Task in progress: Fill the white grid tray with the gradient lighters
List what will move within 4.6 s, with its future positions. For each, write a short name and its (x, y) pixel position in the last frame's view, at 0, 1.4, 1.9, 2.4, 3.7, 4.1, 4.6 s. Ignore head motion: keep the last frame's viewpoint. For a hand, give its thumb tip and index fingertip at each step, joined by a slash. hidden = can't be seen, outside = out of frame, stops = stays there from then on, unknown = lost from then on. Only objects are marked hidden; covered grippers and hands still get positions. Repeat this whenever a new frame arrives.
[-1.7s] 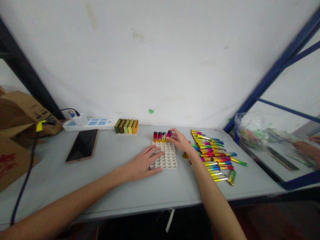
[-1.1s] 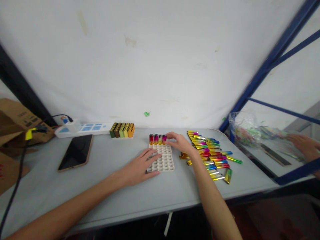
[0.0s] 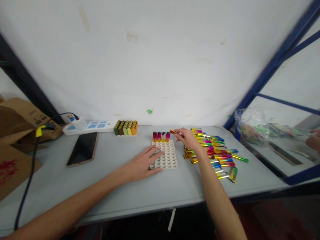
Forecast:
silver-gold gradient lighter: hidden hidden hidden hidden (165, 128) (157, 140) (157, 140)
right hand: (174, 134)/(172, 133) (171, 139)/(172, 138) (172, 142)/(172, 140) (185, 135)/(185, 131) (167, 132)/(164, 125) (156, 141)/(156, 139) (155, 140)/(155, 138)

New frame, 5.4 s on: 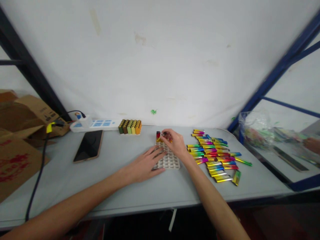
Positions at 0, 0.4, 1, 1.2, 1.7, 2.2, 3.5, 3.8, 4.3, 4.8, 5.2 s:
silver-gold gradient lighter: (163, 137) (163, 137) (160, 141) (160, 140) (158, 138) (156, 136) stops
silver-gold gradient lighter: hidden hidden hidden hidden hidden hidden (185, 138) (184, 134) (178, 132) (167, 132) (165, 142)
right hand: (162, 137)/(161, 132) (165, 138)/(160, 132) (158, 139)/(157, 136) (159, 139)/(157, 137) (158, 139)/(156, 133) (192, 130)/(196, 125) (184, 137)/(185, 136) (183, 132)/(183, 133) (183, 123)/(178, 129) (173, 132)/(172, 131) (166, 144)/(165, 141)

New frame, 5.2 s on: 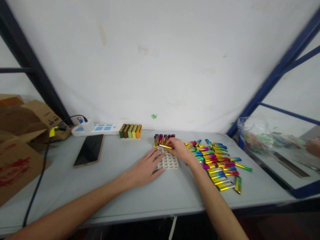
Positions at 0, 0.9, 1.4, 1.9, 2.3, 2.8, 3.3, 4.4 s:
silver-gold gradient lighter: (166, 147) (165, 141) (163, 142) (161, 140) stops
right hand: (167, 149)/(166, 145) (166, 145)/(163, 135) (163, 142)/(165, 140) (159, 141)/(163, 139) (158, 142)/(163, 137) (165, 140)/(164, 135) (191, 141)/(195, 141) (192, 136)/(192, 132)

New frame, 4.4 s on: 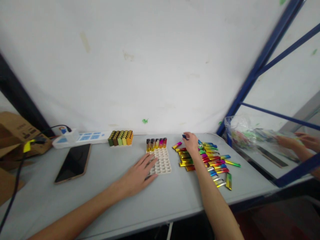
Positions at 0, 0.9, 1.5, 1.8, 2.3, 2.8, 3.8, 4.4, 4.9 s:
blue-gold gradient lighter: (186, 137) (158, 144) stops
magenta-gold gradient lighter: (177, 145) (177, 145) (177, 145) (177, 145) (175, 141) (173, 140) (163, 143) stops
right hand: (184, 138)/(183, 134) (160, 145)/(160, 141) (161, 143)/(159, 139) (177, 140)/(177, 137) (171, 145)/(174, 136) (173, 137)/(172, 133) (163, 143)/(165, 139) (163, 143)/(162, 142) (173, 137)/(171, 134)

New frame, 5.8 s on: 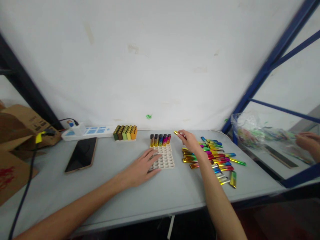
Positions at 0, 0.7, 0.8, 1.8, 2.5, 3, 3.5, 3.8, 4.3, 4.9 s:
red-gold gradient lighter: (178, 134) (173, 138) (173, 139) (169, 140) stops
silver-gold gradient lighter: hidden hidden hidden hidden (190, 142) (187, 138) (175, 138) (173, 138) (161, 140) (153, 142)
right hand: (178, 135)/(177, 135) (171, 140)/(172, 139) (171, 140)/(172, 139) (173, 143)/(173, 142) (188, 143)/(189, 139) (182, 141)/(185, 136) (172, 138)/(172, 135) (172, 136)/(172, 129) (164, 140)/(162, 136) (157, 142)/(153, 138)

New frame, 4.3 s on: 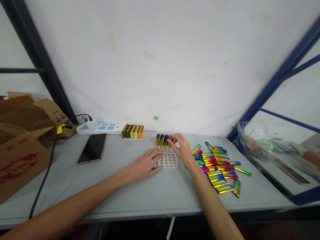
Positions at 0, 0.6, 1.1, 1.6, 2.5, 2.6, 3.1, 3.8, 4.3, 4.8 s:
silver-gold gradient lighter: (167, 141) (159, 143) stops
pink-gold gradient lighter: hidden hidden hidden hidden hidden hidden hidden (188, 147) (179, 139) (169, 144)
right hand: (169, 141)/(168, 138) (163, 143)/(160, 139) (162, 144)/(159, 139) (161, 144)/(158, 140) (190, 139)/(190, 137) (194, 144)/(197, 143) (190, 148)/(194, 144) (188, 148)/(189, 148) (178, 139)/(176, 138) (166, 146)/(166, 143)

